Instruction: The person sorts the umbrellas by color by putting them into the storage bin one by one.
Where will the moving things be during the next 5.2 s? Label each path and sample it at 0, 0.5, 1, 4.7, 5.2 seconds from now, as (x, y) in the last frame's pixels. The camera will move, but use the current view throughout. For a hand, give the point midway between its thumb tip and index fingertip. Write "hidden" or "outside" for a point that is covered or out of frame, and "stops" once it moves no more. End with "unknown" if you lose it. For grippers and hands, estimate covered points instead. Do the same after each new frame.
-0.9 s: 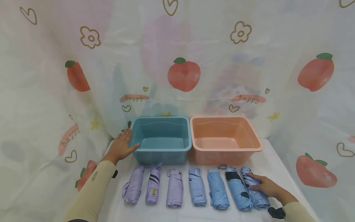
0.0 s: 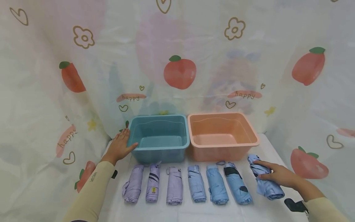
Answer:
periwinkle folded umbrella with dark stripes: (265, 177) (272, 162) (254, 135) (199, 140) (199, 140)
right hand: (261, 168) (269, 154) (251, 131) unknown

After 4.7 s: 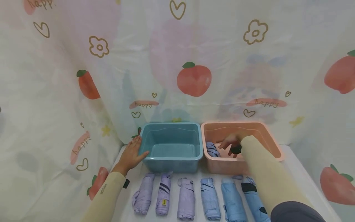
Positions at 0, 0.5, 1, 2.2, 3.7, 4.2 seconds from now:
blue folded umbrella with black patches: (255, 201) (255, 201) (255, 201) (257, 204) (280, 196) (283, 168)

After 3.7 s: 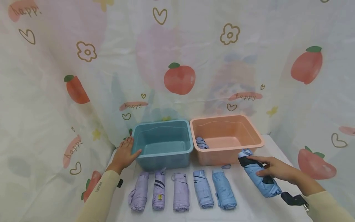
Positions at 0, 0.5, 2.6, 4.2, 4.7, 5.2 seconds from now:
blue folded umbrella with black patches: (259, 175) (260, 150) (217, 142) (213, 143) stops
right hand: (257, 165) (256, 142) (221, 141) unknown

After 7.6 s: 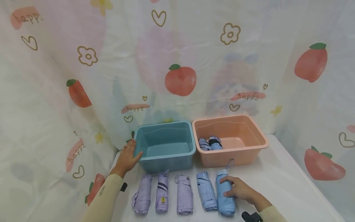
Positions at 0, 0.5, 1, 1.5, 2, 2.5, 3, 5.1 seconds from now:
plain sky-blue folded umbrella: (225, 193) (229, 191) (240, 177) (250, 150) (250, 128) (240, 129) (238, 136) hidden
right hand: (227, 188) (231, 186) (241, 173) (250, 145) (249, 124) (241, 126) (239, 136) unknown

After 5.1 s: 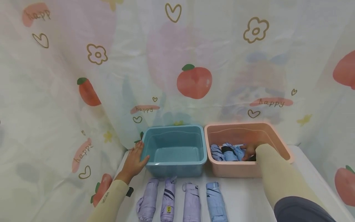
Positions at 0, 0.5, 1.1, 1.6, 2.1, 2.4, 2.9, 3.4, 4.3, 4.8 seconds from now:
left hand: (153, 149) (153, 150) (153, 150) (153, 150) (153, 151) (153, 151) (148, 155) (145, 182) (161, 198) (160, 198)

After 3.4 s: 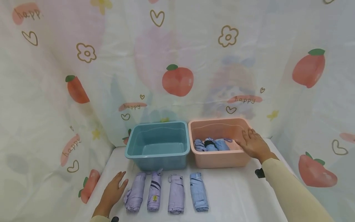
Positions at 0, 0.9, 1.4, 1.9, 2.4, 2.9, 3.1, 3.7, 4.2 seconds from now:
lavender folded umbrella: (136, 192) (141, 192) (141, 192) (139, 191) (139, 169) (146, 140) (150, 137) (161, 141) (167, 146)
left hand: (133, 174) (149, 189) (148, 188) (145, 188) (145, 168) (152, 140) (156, 136) (168, 141) (173, 146)

